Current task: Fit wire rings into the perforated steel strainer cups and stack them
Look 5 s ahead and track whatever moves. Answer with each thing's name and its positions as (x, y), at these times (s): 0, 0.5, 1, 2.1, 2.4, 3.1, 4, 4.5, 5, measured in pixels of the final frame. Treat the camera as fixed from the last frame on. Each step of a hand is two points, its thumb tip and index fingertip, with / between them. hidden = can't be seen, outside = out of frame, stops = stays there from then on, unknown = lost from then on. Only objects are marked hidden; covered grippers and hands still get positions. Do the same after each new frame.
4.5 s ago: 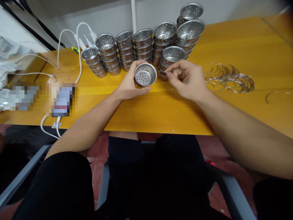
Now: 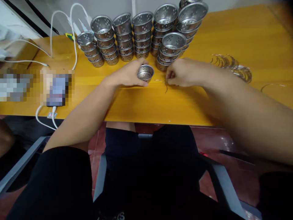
perforated steel strainer cup: (145, 73) (144, 75) (143, 72) (130, 60) (131, 60) (136, 62) (136, 58) (141, 64) (146, 67)
thin curved wire ring: (165, 84) (165, 83) (164, 84) (166, 82) (166, 82) (163, 82) (168, 63) (164, 49) (157, 56)
left hand: (146, 88)/(150, 67) (145, 88)/(149, 61) (146, 84)/(146, 59) (137, 70)/(130, 52) (135, 72)/(131, 53) (146, 75)/(137, 56) (144, 72)/(138, 46) (147, 80)/(143, 52) (147, 81)/(147, 54)
right hand: (168, 82)/(168, 82) (163, 81)/(164, 81) (167, 84)/(165, 84) (156, 70)/(156, 65) (159, 66)/(159, 64) (168, 84)/(167, 82) (162, 69)/(164, 64) (158, 49)/(159, 52) (149, 56)/(153, 58)

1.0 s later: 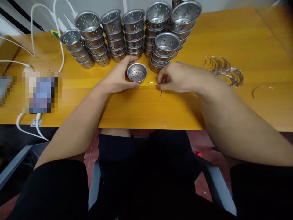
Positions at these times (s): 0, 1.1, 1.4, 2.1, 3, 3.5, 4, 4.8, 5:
perforated steel strainer cup: (137, 73) (124, 61) (125, 60) (130, 63) (130, 59) (135, 65) (140, 68) stops
thin curved wire ring: (159, 86) (160, 84) (160, 84) (158, 84) (162, 65) (158, 51) (151, 58) (151, 61) (151, 61)
left hand: (140, 86)/(140, 60) (130, 71)/(123, 53) (128, 73)/(124, 54) (140, 78)/(130, 57) (137, 74)/(131, 47) (141, 83)/(136, 53) (140, 84)/(141, 56) (145, 84)/(143, 59) (145, 85)/(143, 60)
right hand: (161, 86)/(160, 87) (150, 72)/(150, 67) (153, 68)/(153, 65) (162, 87)/(162, 85) (156, 71)/(158, 67) (151, 51)/(152, 53) (141, 58)/(146, 60) (140, 63)/(145, 62) (139, 61)/(147, 64)

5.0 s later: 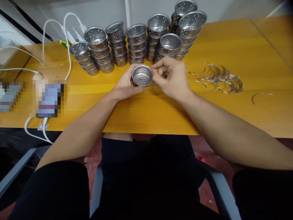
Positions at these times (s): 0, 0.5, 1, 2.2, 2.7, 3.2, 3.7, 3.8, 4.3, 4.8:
perforated steel strainer cup: (142, 76) (143, 77) (142, 82) (138, 67) (136, 66) (138, 66) (140, 69) stops
thin curved wire ring: (152, 69) (153, 69) (153, 74) (151, 61) (151, 61) (153, 56) (152, 60) (151, 61) stops
left hand: (147, 91)/(145, 67) (146, 91)/(145, 68) (145, 94)/(144, 74) (143, 79)/(139, 60) (142, 76)/(136, 59) (143, 78)/(138, 59) (145, 82)/(140, 61) (144, 82)/(140, 61) (147, 81)/(139, 61) (148, 83)/(141, 62)
right hand: (141, 70)/(149, 71) (144, 70)/(152, 71) (148, 74)/(150, 75) (145, 60)/(149, 62) (146, 63)/(151, 65) (149, 57)/(153, 59) (148, 62)/(151, 63) (146, 63)/(149, 64) stops

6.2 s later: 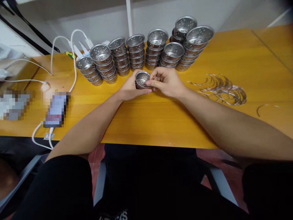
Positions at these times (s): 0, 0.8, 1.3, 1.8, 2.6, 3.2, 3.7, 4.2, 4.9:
perforated steel strainer cup: (85, 65) (85, 65) (85, 65) (85, 65) (85, 64) (84, 62) (77, 62) (111, 52) (149, 87)
thin curved wire ring: (148, 81) (146, 75) hidden hidden hidden hidden hidden hidden hidden
thin curved wire ring: hidden hidden hidden hidden hidden (193, 84) (193, 84) (193, 88) (193, 92)
left hand: (151, 95)/(146, 75) (149, 89)/(142, 69) (148, 90)/(143, 69) (147, 91)/(142, 68) (92, 76)/(85, 60) (94, 65)/(80, 59) (116, 70)/(103, 55) (168, 93)/(155, 52) (153, 101)/(152, 79)
right hand: (144, 88)/(150, 82) (145, 84)/(145, 78) (143, 90)/(142, 83) (143, 90)/(145, 85) (146, 88)/(145, 82) (146, 87)/(146, 83) (144, 88)/(145, 82) (174, 85)/(175, 86) (198, 96)/(201, 95)

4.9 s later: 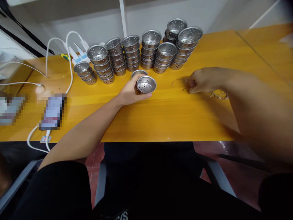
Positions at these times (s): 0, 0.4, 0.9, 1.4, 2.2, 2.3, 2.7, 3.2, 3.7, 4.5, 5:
perforated steel strainer cup: (146, 86) (145, 84) (144, 84) (145, 83) (146, 83) (146, 83) (146, 83) (147, 84) (143, 83) (143, 83) (142, 78)
thin curved wire ring: (188, 89) (181, 75) (158, 71) (160, 67) (154, 78) (154, 78) (154, 79) (153, 79) (148, 86) (147, 90) hidden
left hand: (150, 98)/(148, 78) (150, 97)/(146, 76) (149, 99)/(146, 76) (149, 97)/(146, 72) (148, 96)/(145, 74) (148, 95)/(145, 74) (152, 94)/(146, 75) (155, 97)/(147, 76) (151, 92)/(147, 78) (150, 95)/(146, 75) (147, 90)/(141, 71)
right hand: (192, 93)/(195, 92) (174, 81)/(178, 73) (148, 72)/(156, 72) (150, 71)/(156, 70) (144, 81)/(152, 81) (143, 81)/(151, 82) (145, 82)/(153, 81) (144, 80)/(151, 78) (146, 86)/(150, 83) (146, 92)/(151, 84) (147, 87)/(145, 82)

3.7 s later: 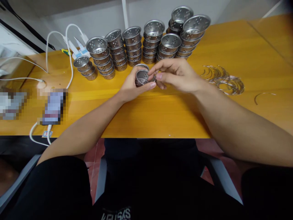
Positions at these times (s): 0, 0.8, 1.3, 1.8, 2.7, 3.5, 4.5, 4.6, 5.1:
perforated steel strainer cup: (144, 78) (144, 78) (143, 74) (132, 61) (139, 72) stops
perforated steel strainer cup: (82, 64) (82, 64) (82, 64) (82, 64) (82, 64) (82, 64) (81, 63) (80, 61) (73, 60)
thin curved wire ring: hidden hidden hidden hidden hidden hidden (179, 75) (179, 75) (174, 80)
left hand: (151, 87)/(148, 73) (151, 91)/(147, 70) (148, 85)/(142, 66) (139, 73)/(131, 47) (141, 84)/(137, 65) (143, 78)/(134, 45) (87, 68)/(77, 59) (86, 67)/(76, 58) (93, 73)/(82, 59)
right hand: (146, 79)/(151, 77) (146, 86)/(152, 79) (147, 82)/(146, 77) (152, 76)/(149, 59) (144, 85)/(141, 65) (144, 86)/(142, 63) (187, 75)/(185, 76) (186, 74)/(184, 75) (180, 81)/(181, 82)

